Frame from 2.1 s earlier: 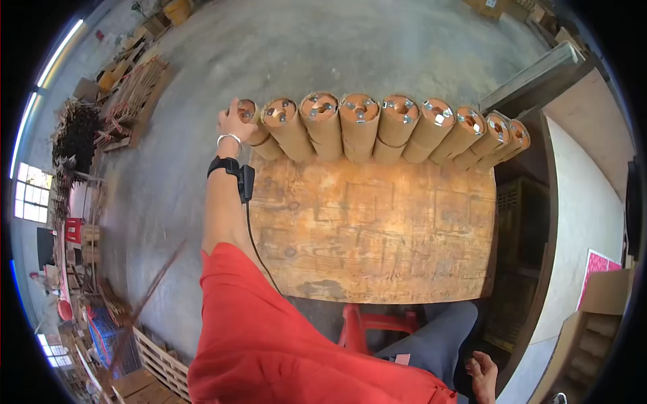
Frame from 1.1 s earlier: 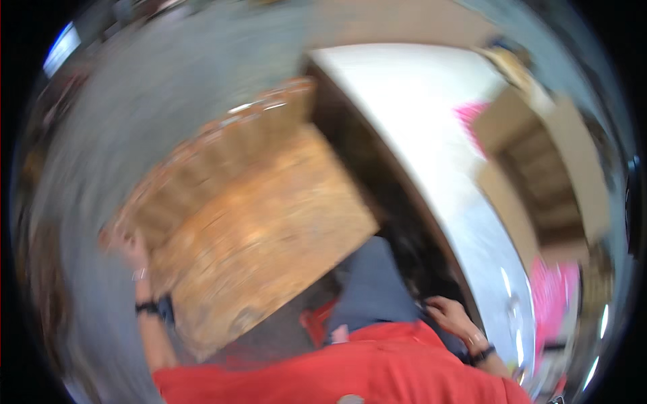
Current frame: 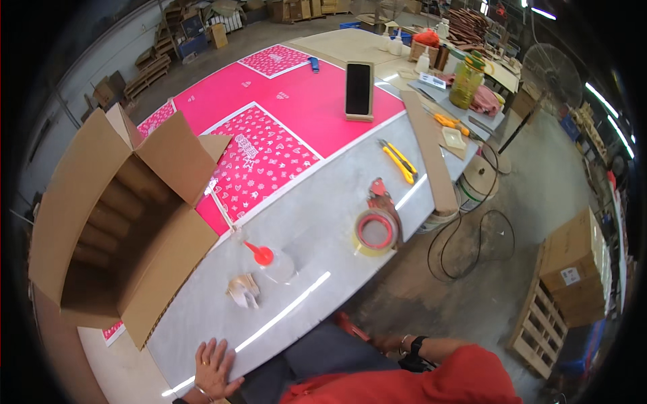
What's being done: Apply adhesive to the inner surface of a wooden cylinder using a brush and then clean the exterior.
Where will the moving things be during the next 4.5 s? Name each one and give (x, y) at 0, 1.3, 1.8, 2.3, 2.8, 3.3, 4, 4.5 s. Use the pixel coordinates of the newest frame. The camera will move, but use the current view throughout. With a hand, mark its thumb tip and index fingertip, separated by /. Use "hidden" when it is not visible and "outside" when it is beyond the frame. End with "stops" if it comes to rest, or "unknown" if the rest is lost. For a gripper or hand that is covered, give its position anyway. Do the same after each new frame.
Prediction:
wooden cylinder with metal brackets: hidden hidden hidden hidden (183, 308) (184, 336) (185, 334) (174, 336)
cardboard sleeve: hidden (106, 218) (134, 197) (140, 202) (187, 312) (195, 335) (197, 334) (184, 331)
left hand: (244, 383)/(231, 354) (184, 358)/(170, 339) (148, 195)/(137, 199) (142, 179)/(133, 177) (212, 324)/(175, 302) (179, 327)/(182, 338) (186, 329)/(185, 312) (167, 325)/(162, 315)
right hand: (371, 351)/(368, 352) (258, 312)/(241, 289) (267, 305)/(251, 294) (263, 311)/(246, 303) (264, 311)/(245, 295) (201, 312)/(218, 310) (202, 311)/(215, 312) (192, 312)/(206, 312)

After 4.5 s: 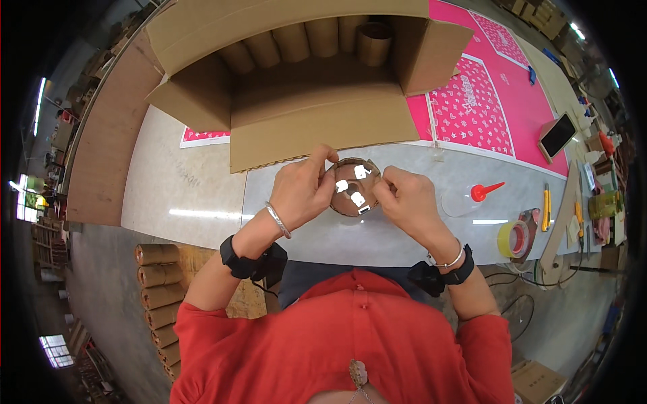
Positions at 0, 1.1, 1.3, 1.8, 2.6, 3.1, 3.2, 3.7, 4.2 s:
wooden cylinder with metal brackets: (354, 189) (354, 189) (354, 189) (354, 189) (352, 200) (348, 203) (348, 207) (357, 197) (359, 205)
cardboard sleeve: (355, 192) (341, 115) (320, 106) (307, 108) stops
stained white cloth: hidden (412, 203) (415, 203) (417, 204) (366, 210) (354, 197) (350, 183) (363, 215) (376, 192)
left hand: (330, 172)/(332, 160) (310, 110)/(319, 85) (296, 96)/(295, 83) (334, 213)/(308, 160) (380, 229)/(359, 180) (380, 223)/(357, 181) (381, 226)/(359, 182) (382, 225)/(362, 182) (381, 230)/(359, 182)
right hand: (379, 182)/(386, 191) (406, 123)/(418, 138) (401, 191)/(408, 177) (411, 211)/(414, 194) (369, 208)/(366, 206) (360, 209)/(356, 202) (358, 195)/(355, 186) (372, 227)/(360, 218) (384, 200)/(379, 192)

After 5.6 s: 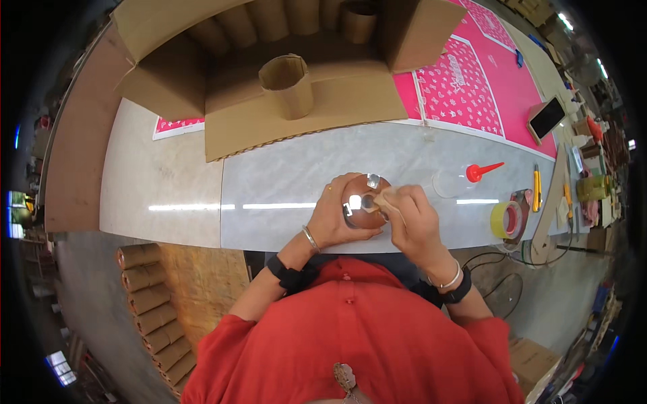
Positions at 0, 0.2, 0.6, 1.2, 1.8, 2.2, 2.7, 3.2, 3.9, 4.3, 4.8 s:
wooden cylinder with metal brackets: (364, 201) (363, 200) (365, 200) (367, 200) (375, 198) (375, 195) (376, 195) (375, 194) (374, 196) (372, 195) (379, 196)
stained white cloth: (386, 205) (390, 205) (391, 206) (397, 203) (389, 182) (392, 209) (397, 207) (399, 201) (396, 206) (404, 185) (413, 212)
left hand: (377, 232)/(363, 177) (371, 232)/(355, 173) (368, 228)/(368, 170) (371, 227)/(370, 176) (372, 229)/(353, 167) (381, 228)/(368, 171) (377, 226)/(362, 171) (381, 226)/(359, 169) (383, 226)/(364, 174) (380, 224)/(359, 173) (381, 213)/(379, 166)
right hand: (388, 200)/(388, 193) (392, 208)/(391, 202) (393, 209)/(394, 199) (398, 202)/(398, 196) (393, 191)/(394, 182) (399, 213)/(395, 206) (396, 210)/(395, 202) (398, 206)/(397, 195) (403, 219)/(397, 213) (411, 187)/(408, 183) (410, 208)/(411, 207)

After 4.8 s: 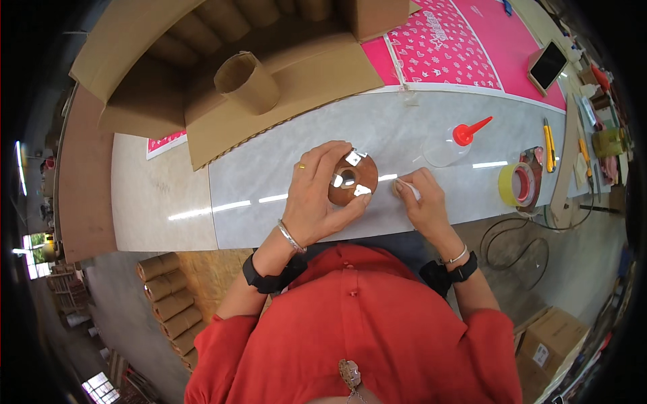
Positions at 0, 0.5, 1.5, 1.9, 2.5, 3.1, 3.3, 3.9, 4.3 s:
wooden cylinder with metal brackets: (353, 178) (363, 179) (360, 174) (361, 179) (323, 172) (321, 173) (336, 179) (328, 187) (332, 181)
stained white cloth: (405, 188) (402, 189) (365, 195) (412, 176) (360, 163) (326, 183) (369, 147) (339, 178) (365, 156)
left hand: (361, 196)/(347, 145) (366, 188)/(354, 152) (354, 169)/(349, 151) (368, 191)/(349, 141) (337, 201)/(296, 152) (339, 208)/(300, 166) (341, 210)/(305, 166) (345, 212)/(315, 168) (344, 211)/(308, 167)
right hand: (401, 183)/(402, 182) (399, 185)/(401, 182) (368, 199)/(370, 195) (410, 166)/(410, 163) (362, 156)/(361, 144) (327, 185)/(318, 182) (365, 151)/(363, 143) (336, 182)/(334, 176) (363, 162)/(360, 156)

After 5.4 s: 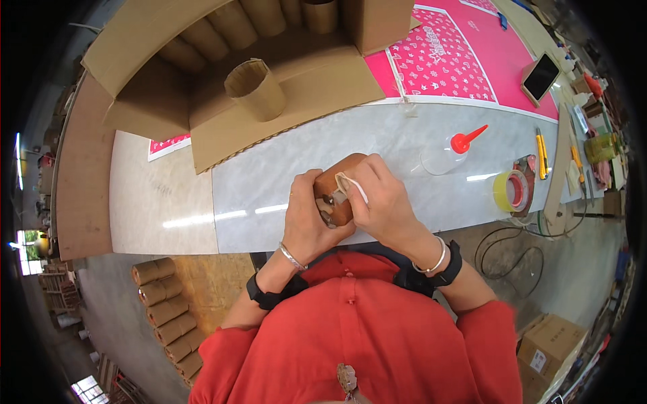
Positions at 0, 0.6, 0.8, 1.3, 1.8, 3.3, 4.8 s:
wooden cylinder with metal brackets: (338, 190) (346, 192) (352, 193) (346, 193) (359, 178) (350, 200) (367, 198)
stained white cloth: (348, 185) (384, 171) (384, 172) (408, 159) (324, 208) (369, 164) (400, 182)
left hand: (353, 218)/(323, 172) (351, 224)/(323, 176) (354, 224)/(330, 175) (351, 224)/(321, 179) (351, 226)/(337, 183) (358, 228)/(330, 178) (362, 224)/(350, 180)
right hand: (352, 175)/(353, 168) (378, 170)/(382, 169) (378, 173)/(388, 167) (402, 148)/(399, 153) (330, 207)/(329, 206) (365, 173)/(367, 166) (394, 181)/(400, 181)

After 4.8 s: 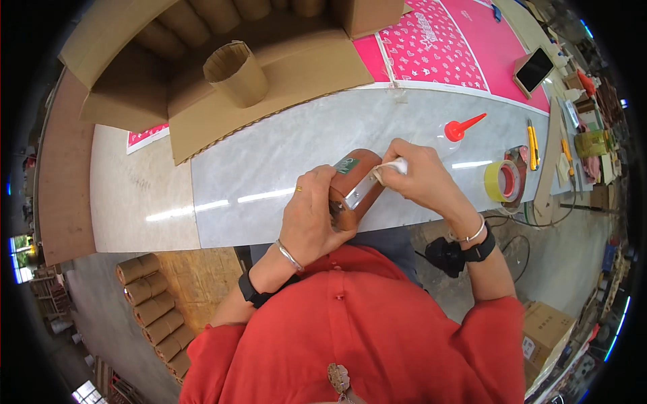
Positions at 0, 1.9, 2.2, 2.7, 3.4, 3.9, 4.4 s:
wooden cylinder with metal brackets: (354, 187) (343, 196) (342, 189) (354, 192) (363, 190) (358, 190) (337, 187)
stained white cloth: (389, 170) (383, 174) (374, 156) (387, 152) (398, 178) (403, 189) (408, 195)
left hand: (349, 214)/(336, 168) (352, 230)/(314, 170) (346, 218)/(318, 164) (345, 217)/(326, 167) (344, 214)/(355, 170) (345, 216)/(339, 165) (332, 219)/(310, 164)
right hand: (382, 169)/(388, 169) (381, 164)/(386, 165) (358, 163)/(361, 163) (379, 148)/(387, 148) (386, 168)/(396, 162) (392, 184)/(394, 179) (402, 184)/(406, 182)

